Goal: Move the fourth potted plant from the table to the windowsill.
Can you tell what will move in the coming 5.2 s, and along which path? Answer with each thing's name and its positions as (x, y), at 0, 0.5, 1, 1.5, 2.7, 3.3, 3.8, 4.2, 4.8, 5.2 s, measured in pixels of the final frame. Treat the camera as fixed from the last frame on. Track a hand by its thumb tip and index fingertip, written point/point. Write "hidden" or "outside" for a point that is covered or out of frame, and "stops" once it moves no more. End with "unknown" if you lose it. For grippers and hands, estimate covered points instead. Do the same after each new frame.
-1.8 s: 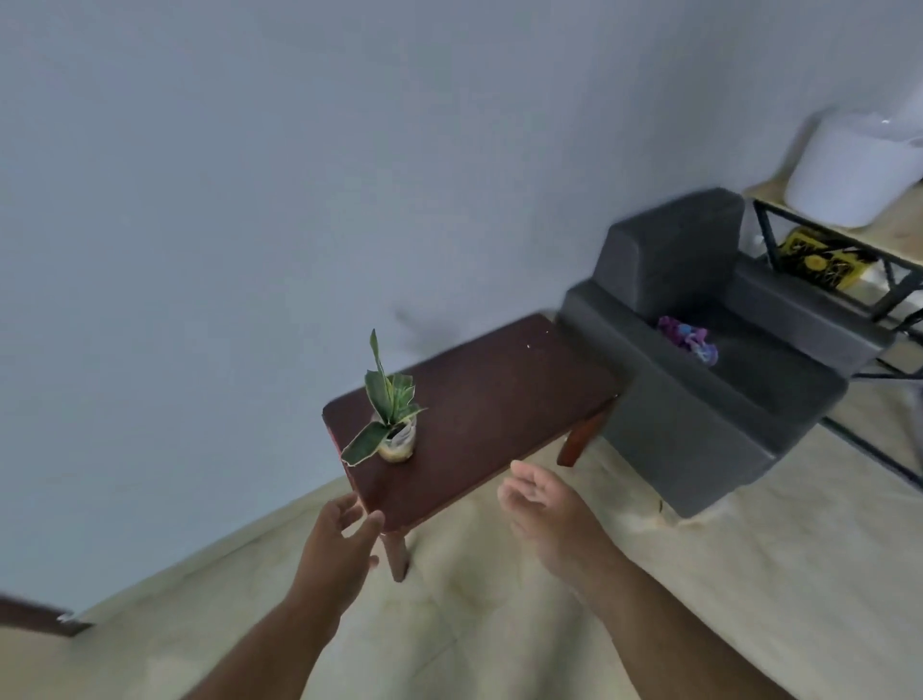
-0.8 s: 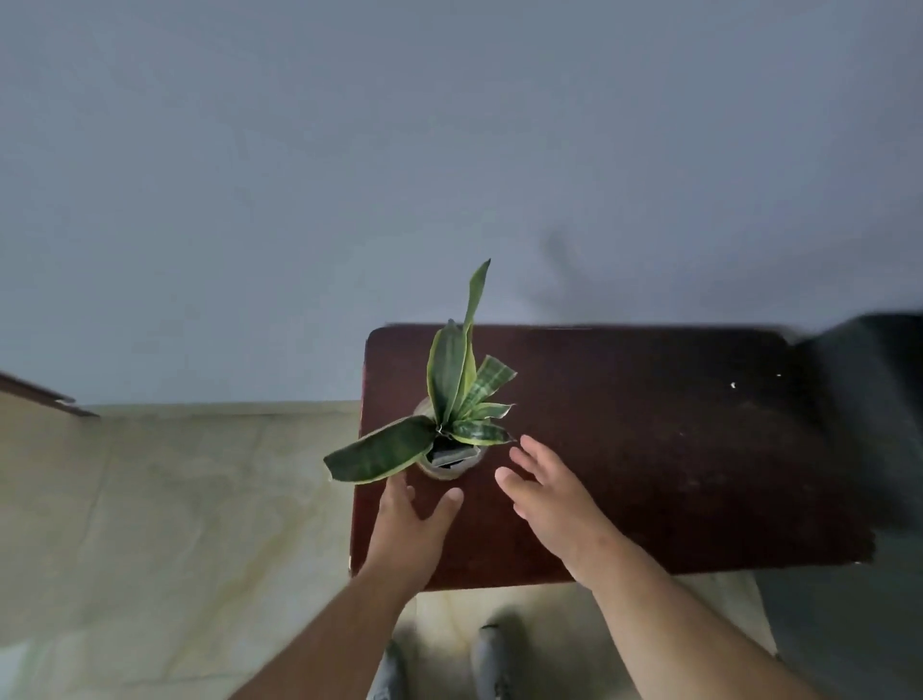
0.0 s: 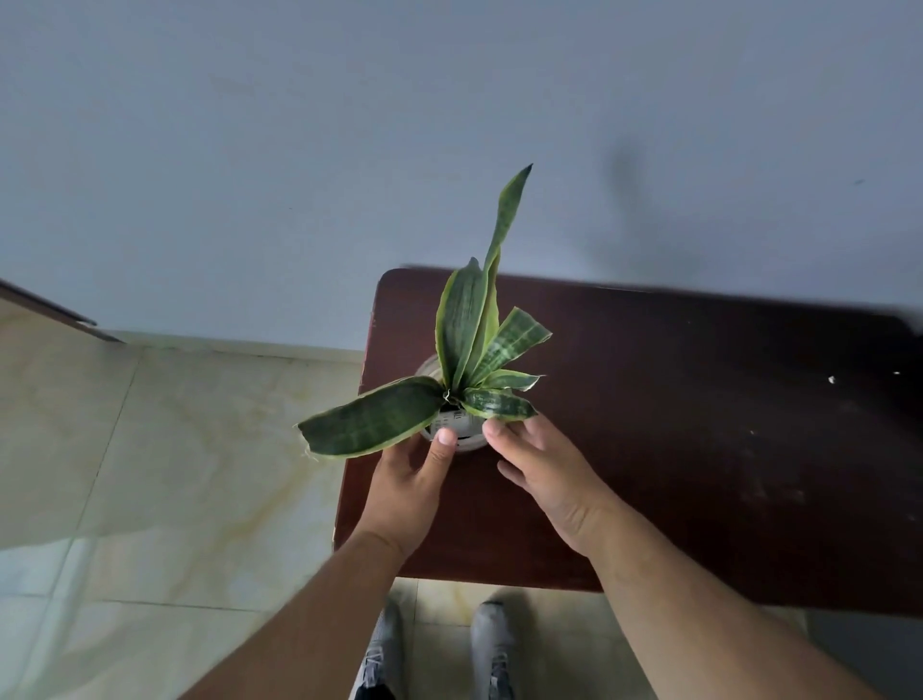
snake plant in small pale pot: (457, 404) (449, 405) outside hidden hidden hidden hidden outside outside outside
left hand: (455, 426)/(459, 403) (439, 443)/(437, 424) unknown
right hand: (481, 420)/(478, 397) (476, 442)/(468, 420) unknown

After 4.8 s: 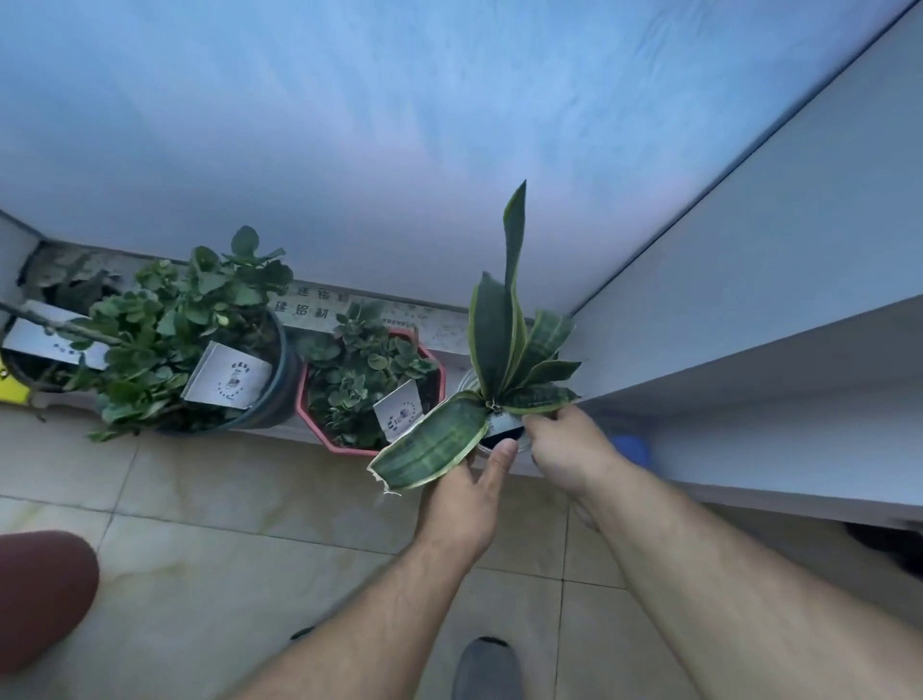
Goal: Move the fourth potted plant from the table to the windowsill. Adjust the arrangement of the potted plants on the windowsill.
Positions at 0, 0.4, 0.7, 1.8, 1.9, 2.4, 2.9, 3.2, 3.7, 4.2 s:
succulent in small brown pot: (61, 335) (61, 335) (61, 335) (61, 335) (61, 335) (61, 335) (64, 348) (69, 347) (60, 352) (55, 355)
white printed label card: (58, 336) (58, 336) (58, 336) (58, 336) (58, 336) (58, 336) (58, 336) (74, 331) (79, 330) (88, 336)
left hand: (516, 433)/(503, 427) (504, 430)/(484, 421) (507, 464)/(478, 458) outside outside outside outside (2, 368)/(20, 356) (21, 358)/(12, 384) outside/(22, 346)
right hand: (528, 417)/(520, 418) (506, 416)/(501, 400) (531, 422)/(523, 418) outside outside (47, 460)/(57, 433) (80, 369)/(129, 339) (91, 360)/(129, 333) (120, 358)/(139, 318) (110, 361)/(141, 335)

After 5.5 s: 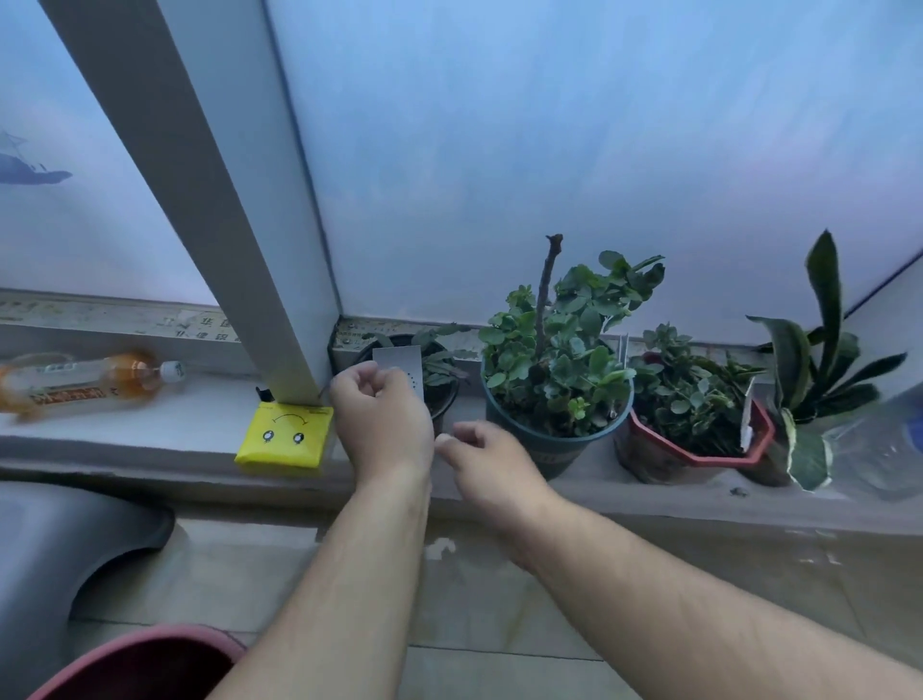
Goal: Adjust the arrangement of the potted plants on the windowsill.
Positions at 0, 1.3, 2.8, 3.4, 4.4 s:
white printed label card: (623, 354) (600, 395) (568, 398) stops
left hand: (396, 378)/(383, 365) (500, 398)/(473, 380) (633, 432)/(640, 418) (701, 460)/(647, 446) (683, 443)/(631, 410)
right hand: (442, 435)/(442, 426) (627, 415)/(625, 432) (665, 442)/(651, 453) (887, 510)/(872, 526) (791, 412)/(773, 424)

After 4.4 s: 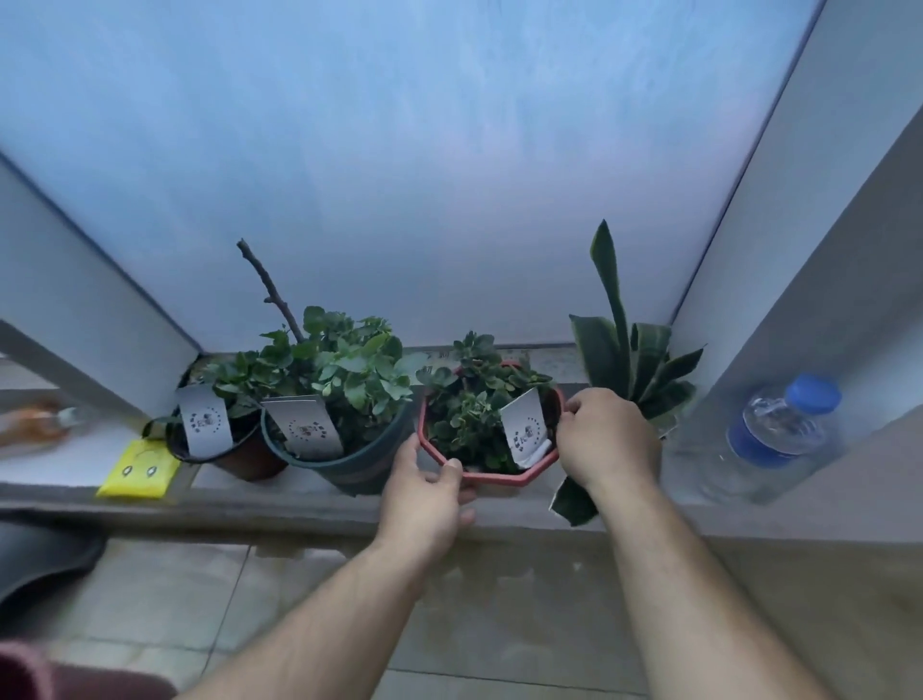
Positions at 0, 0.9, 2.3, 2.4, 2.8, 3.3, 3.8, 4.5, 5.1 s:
snake plant in small pale pot: (636, 393) (636, 393) (623, 429) (624, 431) (626, 437) (623, 439) (624, 443) (605, 421) (605, 421)
plant in red octagonal pot: (487, 424) (496, 431) (378, 444) stops
white label card with folded base: (525, 427) (514, 443) (500, 443) stops
left hand: (454, 460)/(420, 427) (451, 451)/(437, 419) (621, 445)/(617, 467) (616, 442)/(610, 465) (628, 484)/(634, 507) (619, 508)/(620, 480) (599, 405)/(581, 357) (367, 457)/(384, 426) (31, 410)/(32, 378)
right hand: (584, 417)/(568, 432) (583, 429)/(566, 421) (676, 437)/(655, 449) (677, 434)/(654, 443) (674, 427)/(650, 437) (685, 449)/(687, 460) (683, 462)/(679, 463) (388, 452)/(387, 467) (207, 506)/(219, 482)

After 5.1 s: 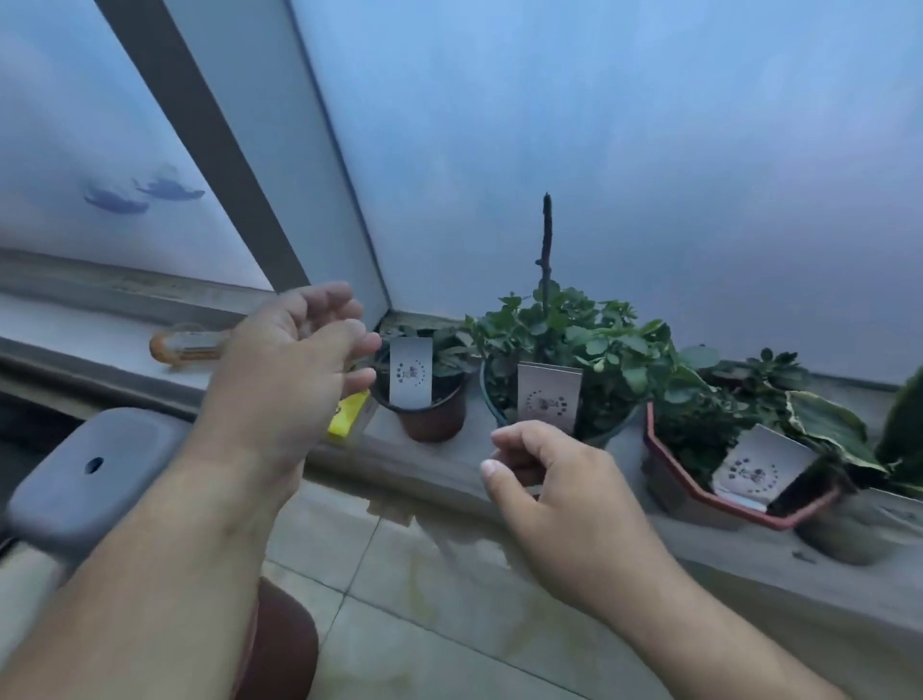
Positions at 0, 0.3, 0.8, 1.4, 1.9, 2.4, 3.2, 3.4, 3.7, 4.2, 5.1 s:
left hand: (354, 325)/(356, 294) (375, 345)/(379, 325) (360, 364)/(363, 340) (375, 377)/(388, 350) (374, 374)/(384, 345) (349, 346)/(355, 327) (371, 386)/(398, 361) (370, 382)/(397, 359) (366, 376)/(388, 352) (428, 339)/(438, 332) (507, 420)/(538, 383)
right hand: (479, 458)/(479, 436) (420, 381)/(424, 357) (424, 393)/(426, 366) (414, 397)/(429, 370) (416, 400)/(437, 374) (411, 391)/(415, 363) (410, 401)/(407, 384) (412, 404)/(402, 393) (411, 399)/(398, 390) (457, 419)/(453, 392) (578, 454)/(552, 393)

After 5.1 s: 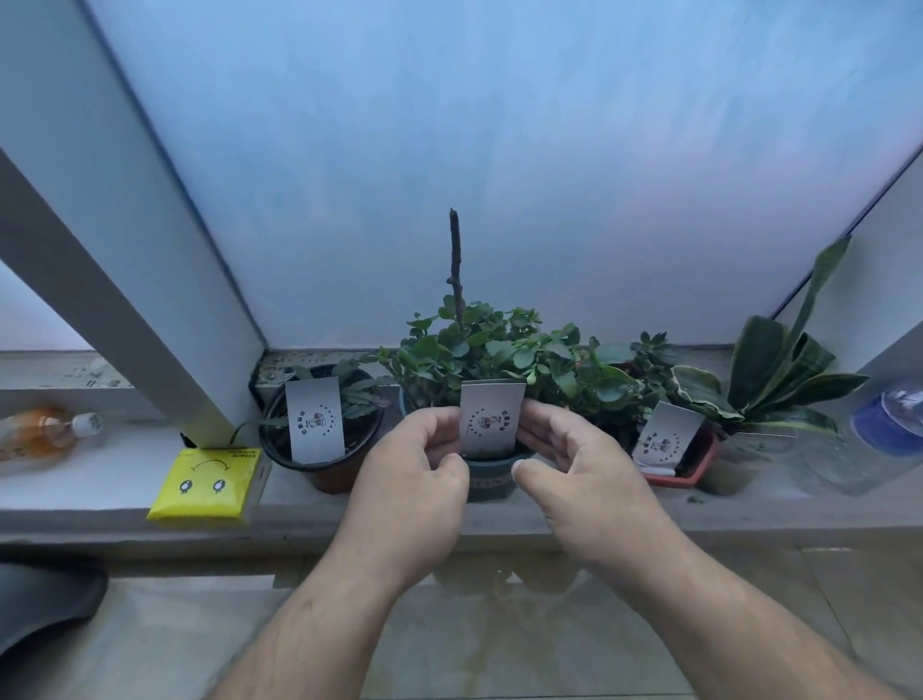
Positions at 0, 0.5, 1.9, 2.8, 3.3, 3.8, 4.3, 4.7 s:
left hand: (450, 454)/(473, 406) (445, 449)/(466, 410) (636, 467)/(634, 428) (666, 486)/(648, 409) (643, 491)/(652, 422) (659, 468)/(646, 401) (775, 513)/(770, 450) (826, 490)/(750, 416)
right hand: (529, 471)/(497, 416) (520, 467)/(495, 417) (737, 438)/(722, 424) (708, 457)/(698, 424) (705, 457)/(695, 417) (727, 457)/(713, 417) (873, 444)/(869, 433) (826, 472)/(799, 434)

